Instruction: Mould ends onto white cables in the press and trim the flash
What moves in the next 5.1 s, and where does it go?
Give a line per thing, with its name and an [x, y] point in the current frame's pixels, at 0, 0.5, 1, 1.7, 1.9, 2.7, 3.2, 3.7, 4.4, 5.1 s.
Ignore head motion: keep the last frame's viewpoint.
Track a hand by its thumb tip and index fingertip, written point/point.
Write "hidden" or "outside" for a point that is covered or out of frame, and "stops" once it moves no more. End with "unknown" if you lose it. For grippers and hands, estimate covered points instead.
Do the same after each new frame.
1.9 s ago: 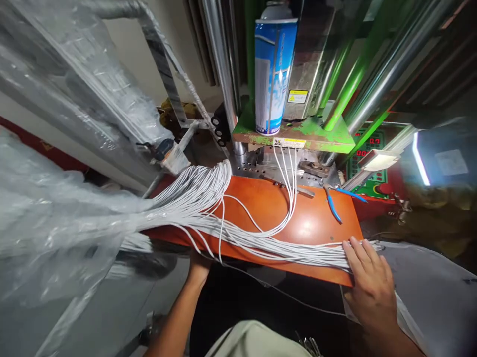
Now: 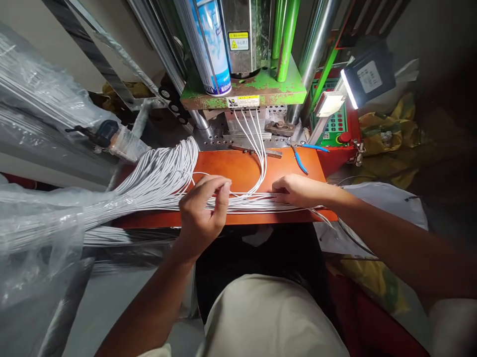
metal jig bar with pins: [257, 152] [257, 152] [257, 152] [257, 152] [257, 152] [266, 148] [280, 149] [278, 149] [280, 146] [274, 149]
bunch of four white cables: hidden [309, 194] [311, 199] [289, 203] [296, 197] [254, 180] [261, 181] stops
left hand: [227, 189]/[233, 187] [294, 180]/[299, 148] [300, 172]/[298, 134] [303, 205]/[301, 221] [317, 193]/[309, 209] [274, 158]/[266, 168] [286, 160]/[275, 173] [283, 161]/[273, 175] [268, 155]/[266, 163] [272, 153]/[270, 163]
right hand: [279, 197]/[281, 199] [286, 175]/[293, 183] [292, 169]/[280, 168] [322, 190]/[324, 197] [324, 181]/[319, 186] [275, 157]/[275, 163] [289, 162]/[290, 170] [285, 163]/[288, 171] [289, 157]/[287, 163] [286, 160]/[287, 167]

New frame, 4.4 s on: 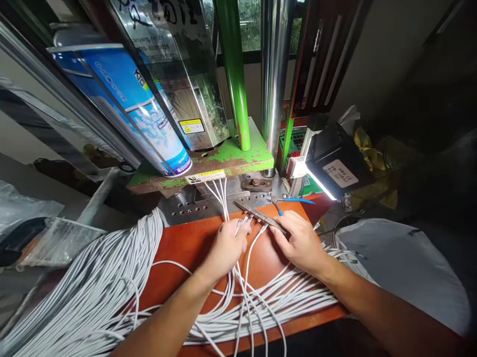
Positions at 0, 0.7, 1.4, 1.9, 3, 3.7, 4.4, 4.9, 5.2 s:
metal jig bar with pins: [259, 216] [253, 219] [253, 221] [251, 220] [235, 224] [242, 227] stops
metal jig bar with pins: hidden hidden hidden hidden hidden hidden [217, 192] [221, 197] [240, 225]
bunch of four white cables: [222, 200] [222, 200] [222, 200] [222, 200] [222, 200] [214, 193] [219, 259] stops
bunch of four white cables: [244, 260] [244, 261] [244, 259] hidden [238, 261] [250, 279] stops
right hand: [273, 226]/[273, 231] [270, 230]/[273, 236] [269, 234]/[270, 240] [272, 229]/[273, 235] [262, 223]/[257, 216] [223, 161]/[226, 154] [260, 194]/[252, 194] [255, 199]/[250, 200] [254, 209]/[258, 215]

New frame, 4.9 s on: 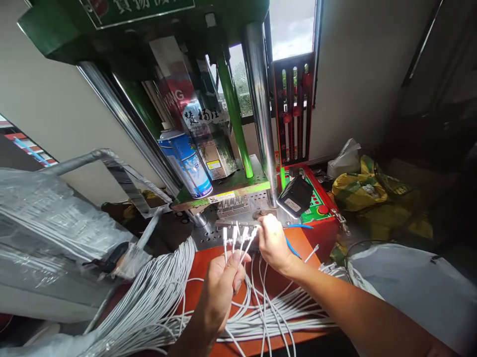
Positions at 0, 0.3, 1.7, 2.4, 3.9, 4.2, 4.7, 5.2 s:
metal jig bar with pins: [237, 224] [252, 248] [247, 236] stops
bunch of four white cables: [236, 254] [236, 257] [235, 268] [237, 271] [234, 267] [233, 263] [238, 260] [242, 263]
white plastic moulding sprue: hidden hidden hidden [252, 249] [257, 248] [261, 243] [253, 248] hidden
left hand: [242, 248]/[249, 261] [239, 255]/[246, 269] [229, 263]/[243, 258] [226, 261]/[238, 252] [223, 259]/[235, 251] [219, 257]/[232, 248] [224, 252]/[233, 250] [230, 253]/[237, 252]
right hand: [260, 224]/[257, 225] [262, 234]/[265, 239] unknown

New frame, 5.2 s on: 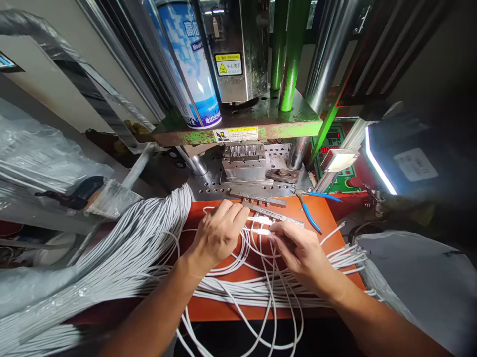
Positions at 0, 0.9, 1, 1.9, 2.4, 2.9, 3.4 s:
bunch of four white cables: [250, 226] [168, 272] [168, 272] hidden hidden hidden hidden
bunch of four white cables: [268, 260] [269, 246] [267, 237] [249, 184] [253, 179] [250, 187] [249, 205]
left hand: [238, 215]/[246, 214] [264, 251]/[267, 237] [285, 261]/[286, 247] [255, 169]/[251, 183] [244, 163]/[250, 160] [235, 164]/[233, 159] [239, 172]/[245, 155]
right hand: [272, 236]/[270, 240] [343, 273]/[329, 264] [315, 244]/[303, 239] [252, 140]/[256, 134] [256, 144]/[256, 142] [258, 166]/[255, 163] [249, 174]/[239, 154]

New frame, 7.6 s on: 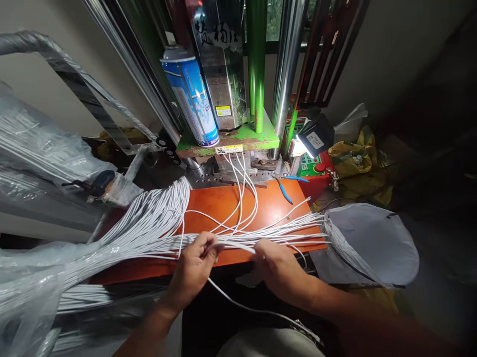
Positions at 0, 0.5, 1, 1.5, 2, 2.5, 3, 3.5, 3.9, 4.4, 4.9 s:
metal jig bar with pins: [242, 183] [242, 183] [242, 183] [242, 183] [242, 183] [242, 183] [243, 183] [255, 187] stops
bunch of four white cables: hidden [256, 227] [262, 233] [265, 227] [284, 273] [288, 221] [203, 221] [248, 212] [248, 211] [248, 212] [247, 216]
left hand: [220, 244]/[217, 251] [250, 236]/[255, 212] [266, 227]/[272, 199] [271, 225]/[277, 196] [280, 278]/[286, 282] [305, 209]/[302, 222] [208, 201]/[212, 207] [264, 192]/[261, 197] [263, 192]/[258, 200] [261, 194]/[257, 203] [263, 194]/[257, 204]
right hand: [257, 252]/[257, 260] [265, 223]/[265, 227] [265, 235]/[264, 234] [266, 216]/[260, 213] [303, 256]/[307, 265] [290, 187]/[286, 201] [261, 189]/[260, 191] [269, 194]/[271, 198] [266, 193]/[270, 199] [266, 194]/[268, 199] [264, 196]/[267, 202]

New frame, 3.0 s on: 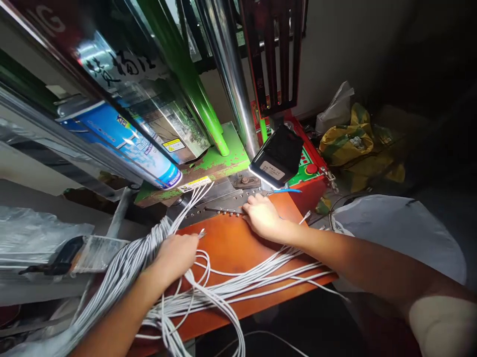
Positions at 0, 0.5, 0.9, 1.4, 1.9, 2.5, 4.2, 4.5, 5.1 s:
metal jig bar with pins: [227, 211] [241, 214] [241, 215] [240, 215] [240, 217] [239, 213] [238, 219] [235, 221] [236, 227]
bunch of four white cables: [190, 270] [234, 253] [234, 251] [236, 251] [236, 256] [231, 256] [232, 254] [229, 254] [225, 253]
left hand: [192, 244]/[199, 247] [248, 224]/[248, 227] [246, 224]/[245, 232] [246, 226]/[245, 236] [248, 225]/[246, 236] [239, 221]/[240, 229] [224, 214]/[227, 225] unknown
right hand: [248, 214]/[248, 217] [257, 220]/[262, 223] [254, 221]/[260, 226] [253, 222]/[258, 226] [251, 226]/[257, 231] [251, 221]/[256, 227] [248, 228]/[251, 231] [247, 229]/[249, 230] [213, 164]/[215, 158]

